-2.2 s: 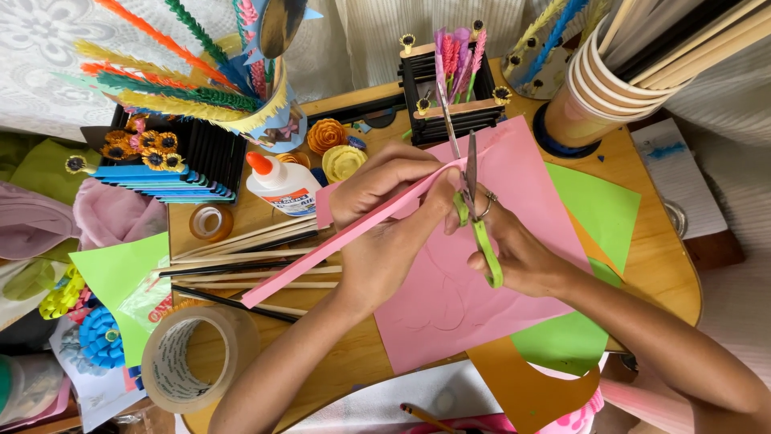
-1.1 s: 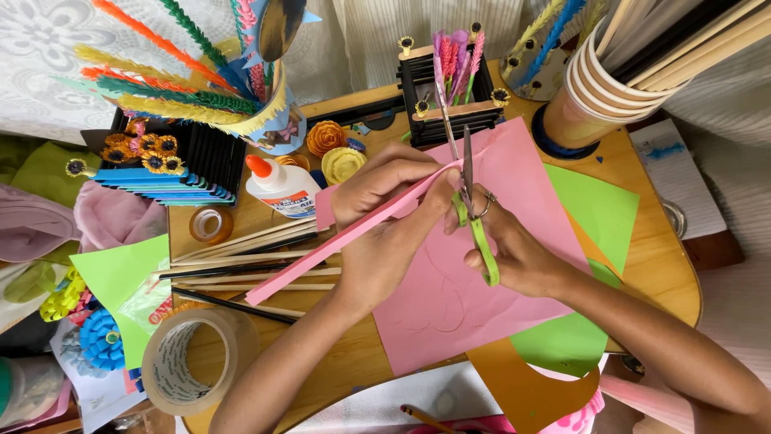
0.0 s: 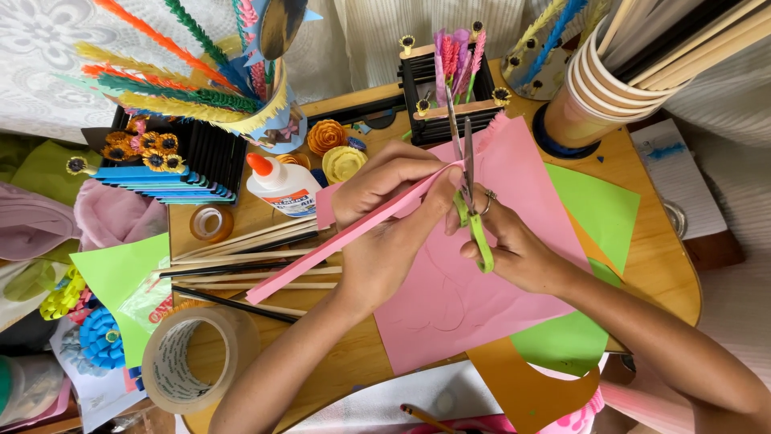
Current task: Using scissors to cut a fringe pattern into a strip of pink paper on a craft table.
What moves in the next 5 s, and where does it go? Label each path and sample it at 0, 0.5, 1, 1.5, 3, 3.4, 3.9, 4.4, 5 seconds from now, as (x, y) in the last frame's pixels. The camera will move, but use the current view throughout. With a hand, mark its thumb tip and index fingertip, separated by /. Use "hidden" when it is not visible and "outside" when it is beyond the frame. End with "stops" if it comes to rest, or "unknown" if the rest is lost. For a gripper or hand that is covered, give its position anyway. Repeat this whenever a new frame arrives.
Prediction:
green-handled scissors: (466, 189) (466, 190) (468, 196) (469, 196) (469, 212) (467, 208) (472, 202) (473, 194) (477, 193)
left hand: (453, 176)/(457, 176) (458, 177)/(460, 178) (455, 175)/(454, 177) (459, 176)/(460, 180) (458, 185)/(459, 193) (450, 183)/(454, 191) (465, 176)/(465, 185) (468, 170)/(467, 185) (470, 165)/(473, 179)
right hand: (459, 247)/(440, 186) (462, 249)/(444, 177) (474, 257)/(441, 182) (474, 256)/(451, 172) (468, 275)/(442, 234) (464, 266)/(451, 241) (482, 260)/(447, 229) (480, 253)/(446, 222) (483, 249)/(442, 200)

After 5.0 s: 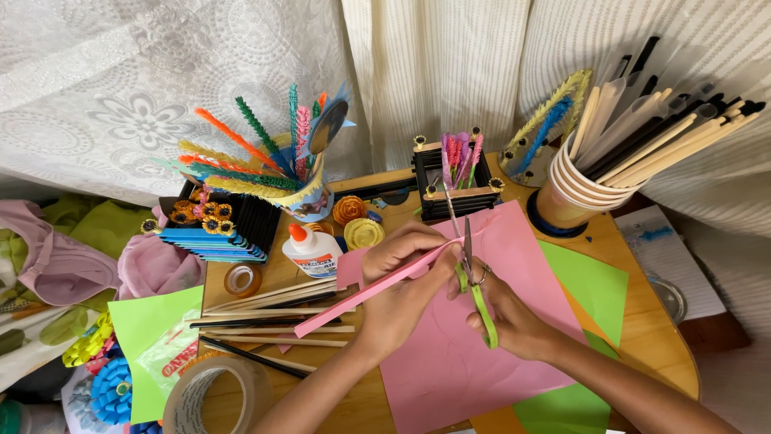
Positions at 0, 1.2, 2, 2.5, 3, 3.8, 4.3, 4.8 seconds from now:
right hand: (472, 315)/(441, 272) (461, 308)/(464, 297) (460, 316)/(450, 293) stops

